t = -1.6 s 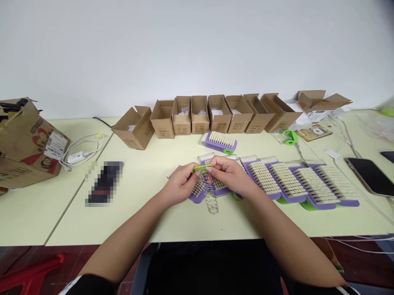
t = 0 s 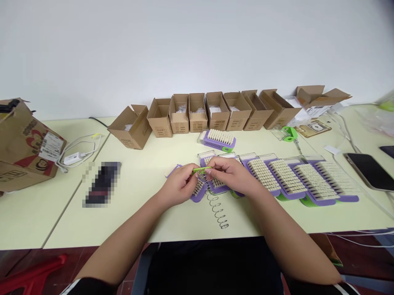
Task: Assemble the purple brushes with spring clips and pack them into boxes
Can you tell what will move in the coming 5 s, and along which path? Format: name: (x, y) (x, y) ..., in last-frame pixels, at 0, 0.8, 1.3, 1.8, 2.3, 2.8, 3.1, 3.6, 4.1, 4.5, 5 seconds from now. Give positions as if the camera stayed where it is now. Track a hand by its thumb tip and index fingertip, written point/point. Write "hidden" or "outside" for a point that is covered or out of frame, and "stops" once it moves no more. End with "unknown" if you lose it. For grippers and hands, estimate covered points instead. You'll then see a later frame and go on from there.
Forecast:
metal spring with green clip: (213, 200) (222, 198) (214, 198) (209, 200) (207, 198) (217, 178) (219, 167) (246, 151) (215, 165) (215, 163) (223, 158)
purple brush: (195, 186) (195, 186) (195, 186) (195, 186) (195, 186) (195, 186) (195, 186) (194, 185) (172, 178) (172, 178) (182, 174)
left hand: (198, 174)/(200, 179) (197, 177)/(203, 174) (199, 174)/(206, 174) (201, 172)/(202, 177) (198, 172)/(199, 177) (197, 165)/(200, 174) (197, 166)/(204, 164) (207, 182)/(204, 170) (209, 181)/(209, 158) (207, 180)/(208, 158) (182, 186)/(181, 165)
right hand: (206, 171)/(209, 178) (205, 170)/(210, 176) (206, 170)/(210, 176) (206, 171)/(209, 177) (207, 168)/(209, 178) (200, 175)/(199, 159) (205, 166)/(205, 159) (234, 144)/(231, 150) (204, 168)/(207, 165) (212, 164)/(210, 155) (221, 158)/(222, 154)

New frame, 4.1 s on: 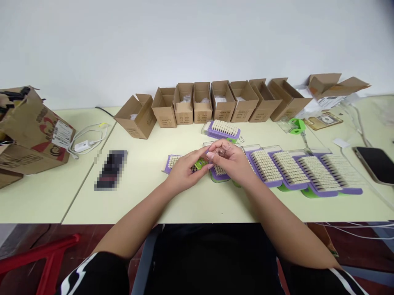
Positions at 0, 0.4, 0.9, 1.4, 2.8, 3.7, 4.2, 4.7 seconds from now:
metal spring with green clip: (219, 152) (218, 151) (226, 145) (229, 146) (203, 169) (198, 152) (200, 146) (202, 147)
purple brush: (177, 165) (177, 165) (185, 161) (190, 157) (193, 163) (187, 149) stops
left hand: (212, 168)/(212, 146) (209, 167)/(211, 146) (185, 173)/(185, 153) (190, 172)/(190, 149) (191, 175)/(195, 157) (188, 164)/(178, 137) (190, 164)/(185, 141) (190, 166)/(186, 142)
right hand: (208, 155)/(210, 152) (215, 151)/(213, 143) (224, 145)/(225, 142) (229, 147)/(230, 143) (216, 153)/(215, 148) (288, 122)/(285, 118) (296, 131)/(298, 119) unknown

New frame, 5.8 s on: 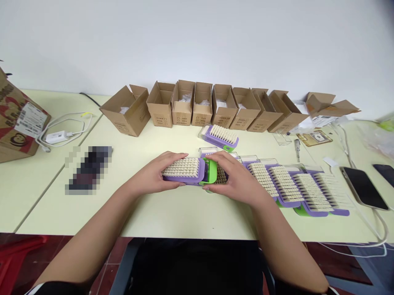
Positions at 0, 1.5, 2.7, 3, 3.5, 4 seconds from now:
purple brush: (184, 170) (182, 182) (181, 170) (181, 174) (178, 186) (167, 188)
green and clear brush holder: (211, 171) (200, 184) (209, 172) (205, 174) (186, 193) (179, 192)
left hand: (183, 184)/(189, 156) (184, 191)/(193, 163) (188, 188)/(181, 147) (189, 193)/(180, 154) (181, 202)/(191, 166) (166, 203)/(174, 183)
right hand: (204, 188)/(202, 158) (205, 181)/(202, 169) (211, 184)/(210, 154) (207, 190)/(211, 151) (199, 209)/(192, 166) (181, 208)/(178, 174)

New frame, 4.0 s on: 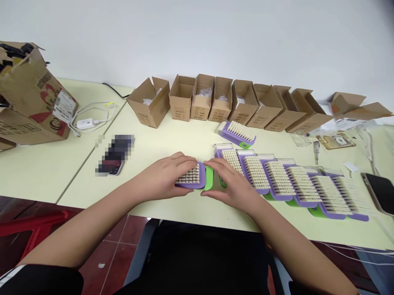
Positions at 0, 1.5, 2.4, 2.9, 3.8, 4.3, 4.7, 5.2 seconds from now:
purple brush: (190, 175) (163, 174) (174, 177) (175, 176) (209, 156) (199, 141) (211, 162) (212, 164)
green and clear brush holder: (209, 178) (196, 181) (196, 181) (196, 182) hidden hidden hidden hidden
clear plastic cover: (300, 140) (300, 140) (300, 140) (300, 140) (300, 140) (300, 140) (300, 140) (290, 141)
left hand: (189, 189)/(198, 171) (189, 182)/(191, 182) (169, 185)/(172, 165) (172, 185)/(173, 167) (188, 173)/(179, 137) (187, 133)/(207, 139) (202, 158)/(209, 162) (204, 158)/(212, 164)
right hand: (203, 195)/(202, 164) (192, 195)/(193, 168) (189, 194)/(189, 164) (188, 195)/(188, 167) (211, 183)/(232, 152) (295, 137)/(298, 124) unknown

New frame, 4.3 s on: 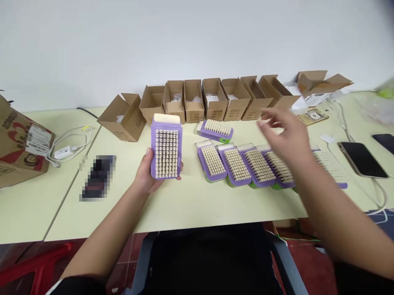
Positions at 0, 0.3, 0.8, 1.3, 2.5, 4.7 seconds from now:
purple brush: (167, 151) (184, 167) (186, 168) (183, 169) (183, 168) (102, 99)
clear plastic cover: (276, 125) (276, 125) (265, 128) (259, 128) (204, 146) (123, 93)
left hand: (150, 147)/(176, 146) (175, 166)/(187, 167) (177, 165)/(190, 168) (175, 163)/(189, 170) (174, 160)/(187, 170) (110, 107)/(81, 94)

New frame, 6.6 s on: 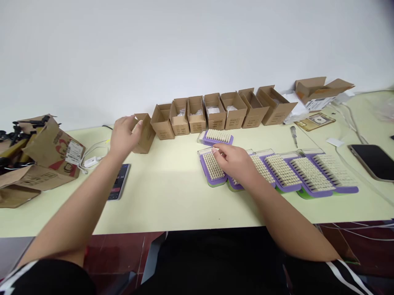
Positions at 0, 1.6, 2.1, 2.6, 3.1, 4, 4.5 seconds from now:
purple brush: (212, 166) (163, 112) hidden hidden hidden hidden hidden
purple brush: (235, 179) (235, 179) (235, 179) (238, 169) (200, 165) (176, 105) hidden
right hand: (213, 151)/(211, 148) (195, 175)/(188, 160) (192, 183)/(186, 173) (186, 214)/(188, 209) (186, 224)/(187, 214) (172, 167)/(177, 170) (176, 122)/(179, 116)

